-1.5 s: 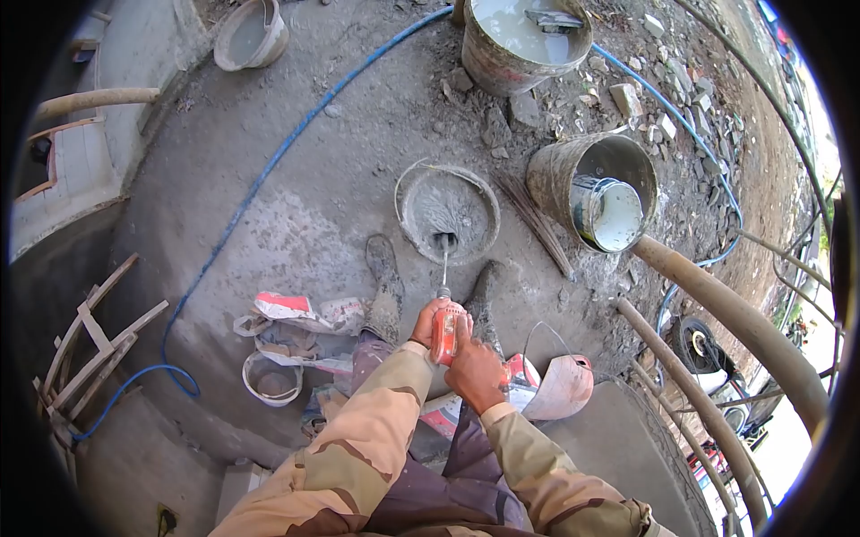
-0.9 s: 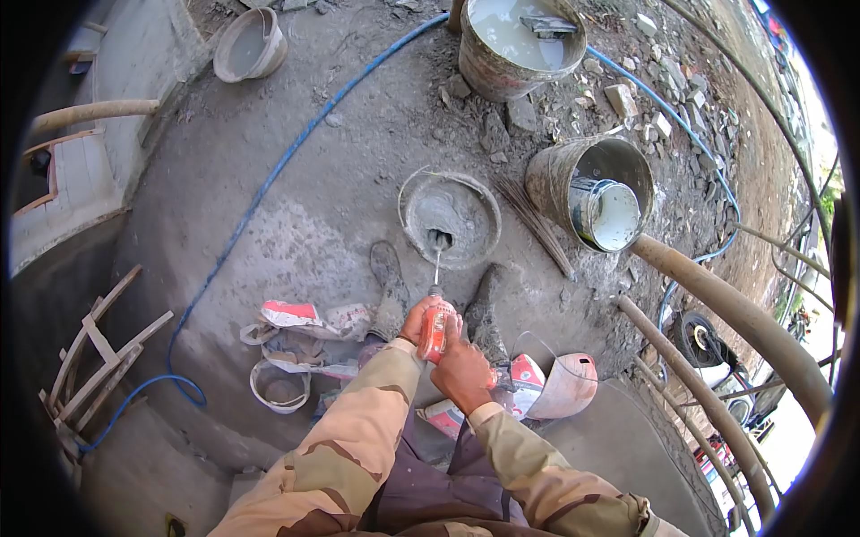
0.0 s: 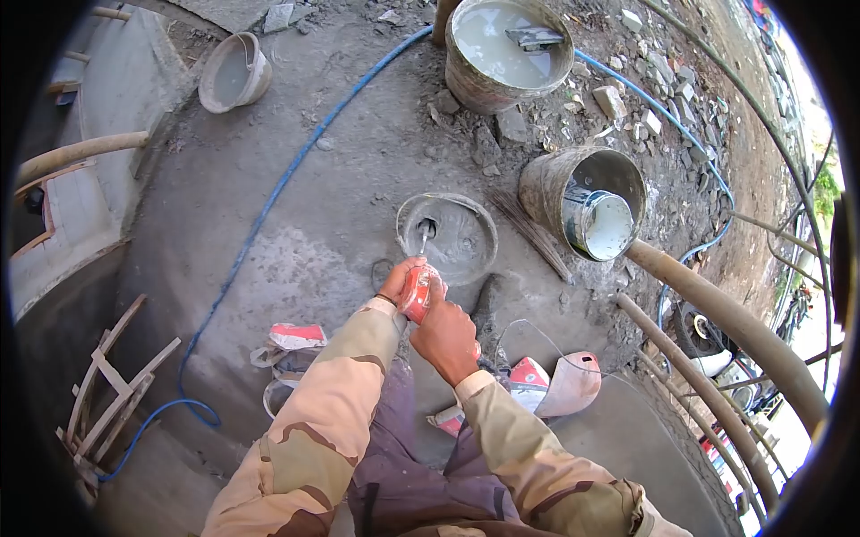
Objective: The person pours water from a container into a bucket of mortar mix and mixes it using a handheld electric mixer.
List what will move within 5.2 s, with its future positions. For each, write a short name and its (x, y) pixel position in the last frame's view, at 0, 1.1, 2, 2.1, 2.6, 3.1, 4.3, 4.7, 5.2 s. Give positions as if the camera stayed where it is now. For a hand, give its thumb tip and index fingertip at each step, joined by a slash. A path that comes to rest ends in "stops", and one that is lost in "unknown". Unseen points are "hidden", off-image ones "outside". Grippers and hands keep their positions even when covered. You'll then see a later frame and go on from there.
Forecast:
red handheld electric mixer: (417, 287) (535, 272) (496, 337) (486, 340) (453, 309) (470, 300) (469, 309) (464, 311) (453, 304)
left hand: (423, 258)/(435, 275) (522, 245)/(531, 251) (489, 312)/(502, 317) (478, 314)/(491, 320) (446, 282)/(462, 288) (462, 272)/(479, 279) (463, 285)/(477, 293) (456, 285)/(470, 292) (447, 277)/(463, 284)
right hand: (427, 326)/(441, 280) (560, 291)/(545, 260) (515, 365)/(510, 324) (504, 367)/(499, 327) (471, 336)/(465, 295) (485, 322)/(483, 284) (484, 333)/(483, 298) (477, 336)/(477, 299) (470, 330)/(469, 290)

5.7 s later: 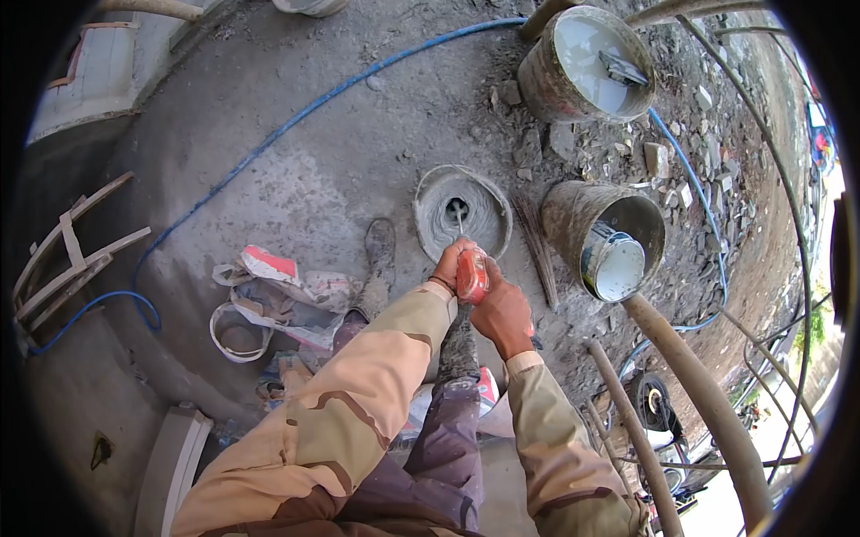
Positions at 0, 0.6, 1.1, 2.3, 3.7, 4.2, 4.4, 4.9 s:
red handheld electric mixer: (470, 271) (472, 294) (460, 280) (504, 297) (483, 292) (449, 294) (452, 276) (490, 279)
left hand: (470, 241)/(482, 254) (473, 268)/(486, 283) (458, 252)/(473, 267) (503, 269)/(511, 279) (481, 262)/(493, 274) (449, 264)/(464, 279) (453, 245)/(469, 260) (490, 248)/(501, 260)
right hand: (480, 305)/(493, 262) (483, 326)/(493, 289) (468, 311)/(479, 271) (516, 326)/(523, 287) (497, 322)/(502, 284) (458, 327)/(471, 286) (462, 304)/(472, 263) (501, 307)/(508, 267)

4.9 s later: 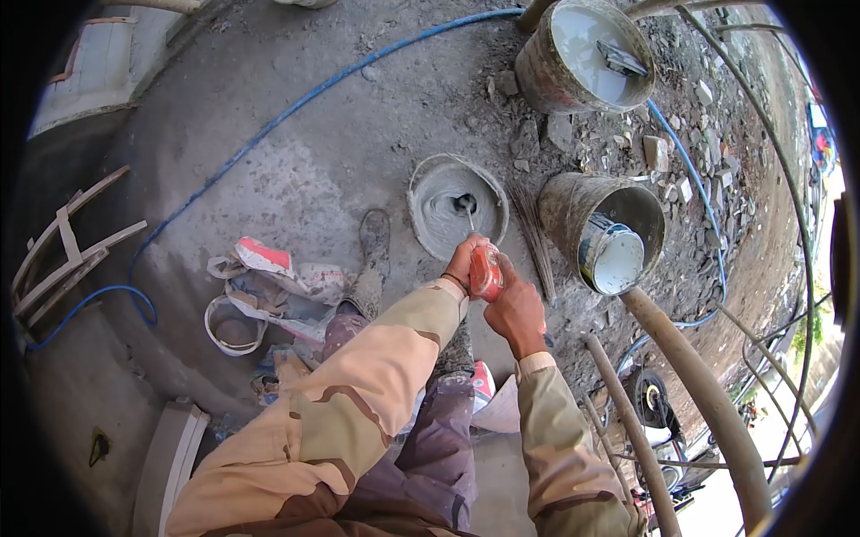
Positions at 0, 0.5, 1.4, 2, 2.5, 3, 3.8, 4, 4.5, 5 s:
red handheld electric mixer: (484, 268) (470, 291) (482, 266) (451, 280) (489, 258) (452, 285) (483, 280) (460, 283) (473, 271) (455, 268)
left hand: (484, 237)/(496, 249) (470, 262)/(485, 277) (482, 232)/(491, 244) (449, 249)/(464, 264) (490, 227)/(500, 238) (453, 256)/(468, 270) (483, 252)/(492, 264) (459, 256)/(472, 268) (473, 242)/(482, 251) (456, 239)/(466, 251)
right hand: (495, 297)/(502, 256) (482, 323)/(490, 281) (491, 297)/(501, 253) (461, 308)/(468, 267) (500, 285)/(504, 244) (464, 316)/(471, 272) (493, 309)/(500, 271) (473, 312)/(478, 273) (477, 302)/(490, 259) (467, 298)/(470, 256)

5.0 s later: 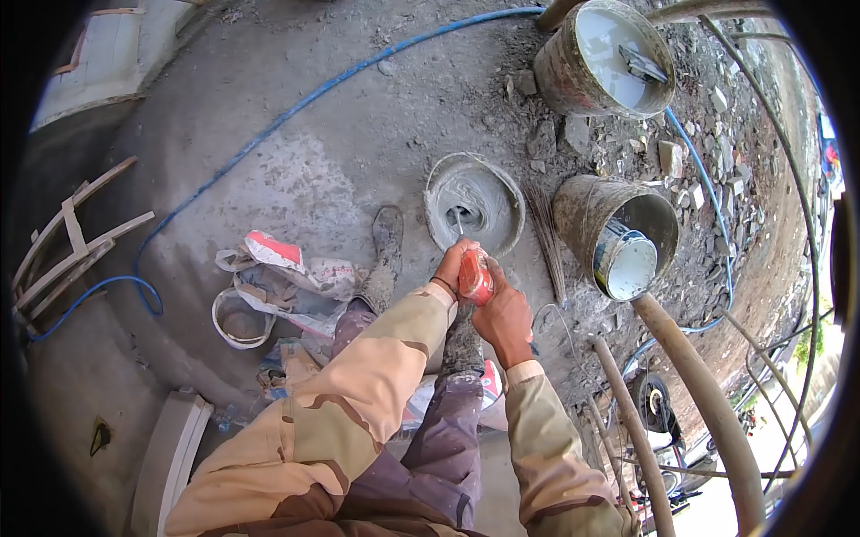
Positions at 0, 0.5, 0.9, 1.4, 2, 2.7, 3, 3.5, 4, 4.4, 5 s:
red handheld electric mixer: (473, 271) (512, 275) (476, 282) (498, 282) (495, 264) (491, 257) (510, 274) (482, 264) (491, 278) (485, 260) (478, 284)
left hand: (474, 242)/(484, 254) (511, 244)/(520, 255) (477, 250)/(485, 262) (499, 250)/(508, 263) (496, 233)/(504, 246) (492, 224)/(500, 235) (511, 241)/(518, 253) (482, 231)/(490, 245) (492, 249)/(500, 261) (485, 229)/(493, 241) (479, 254)/(488, 266)
right hand: (485, 303)/(489, 261) (523, 302)/(529, 263) (487, 311)/(495, 270) (506, 310)/(515, 271) (504, 294)/(512, 255) (502, 286)/(509, 245) (519, 300)/(527, 262) (492, 294)/(498, 252) (501, 308)/(508, 267) (491, 294)/(502, 249) (490, 314)/(498, 273)

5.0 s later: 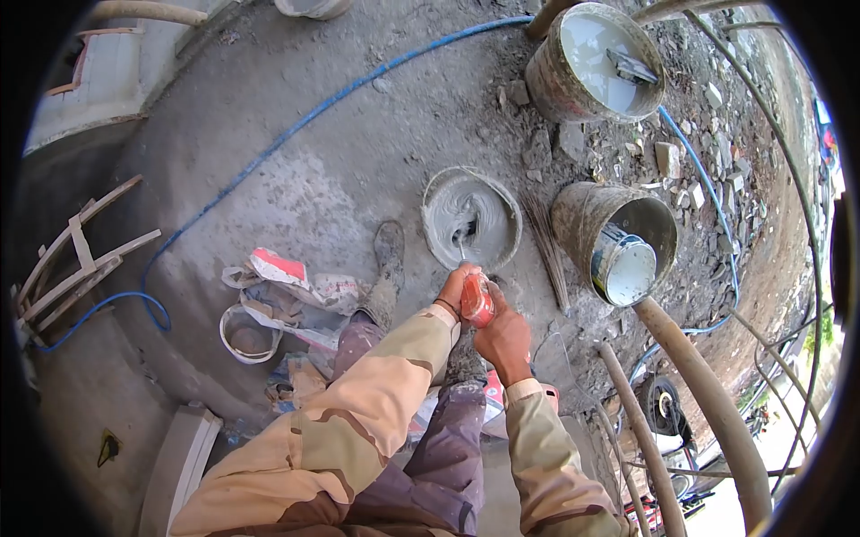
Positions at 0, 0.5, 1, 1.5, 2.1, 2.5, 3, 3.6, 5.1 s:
red handheld electric mixer: (474, 295) (494, 285) (473, 283) (499, 292) (472, 281) (500, 290) (469, 300) (515, 279) (475, 279)
left hand: (475, 266)/(484, 277) (496, 255)/(505, 267) (473, 250)/(481, 262) (503, 263)/(508, 275) (473, 246)/(481, 264) (498, 246)/(506, 261) (473, 260)/(480, 276) (515, 249)/(524, 260) (473, 249)/(484, 260)
right hand: (485, 324)/(493, 285) (503, 313)/(509, 274) (482, 310)/(489, 271) (508, 321)/(516, 281) (483, 309)/(481, 274) (506, 320)/(505, 281) (478, 328)/(476, 289) (528, 307)/(530, 264) (486, 306)/(488, 264)

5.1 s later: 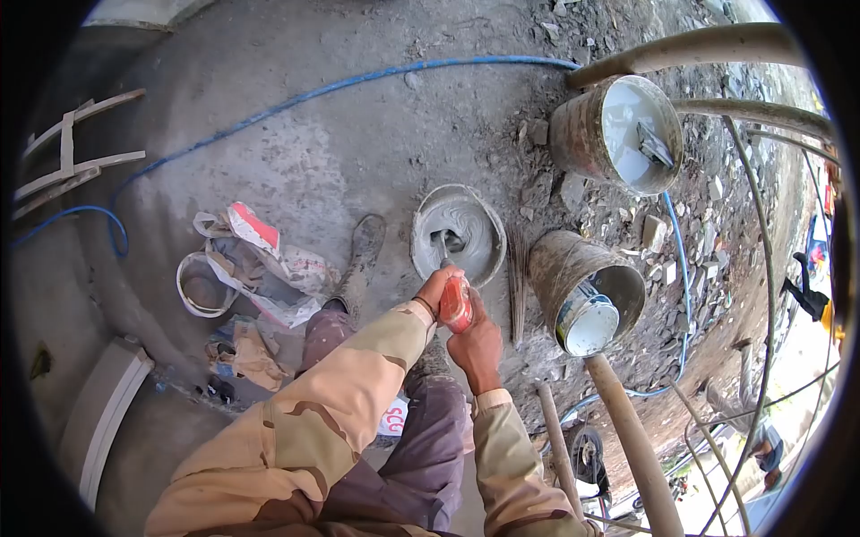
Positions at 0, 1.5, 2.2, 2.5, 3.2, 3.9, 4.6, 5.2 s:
red handheld electric mixer: (454, 299) (441, 313) (450, 321) (443, 310) (478, 304) (460, 300) (458, 301) (473, 316)
left hand: (459, 270)/(466, 283) (445, 283)/(452, 294) (457, 295)/(461, 304) (449, 282)/(455, 291) (483, 276)/(488, 290) (465, 269)/(471, 282) (460, 272)/(468, 287) (481, 288)/(484, 302)
right hand: (460, 329)/(472, 290) (443, 340)/(459, 302) (453, 348)/(469, 312) (445, 339)/(462, 302) (482, 333)/(496, 296) (466, 330)/(478, 290) (462, 329)/(476, 292) (478, 346)/(493, 310)

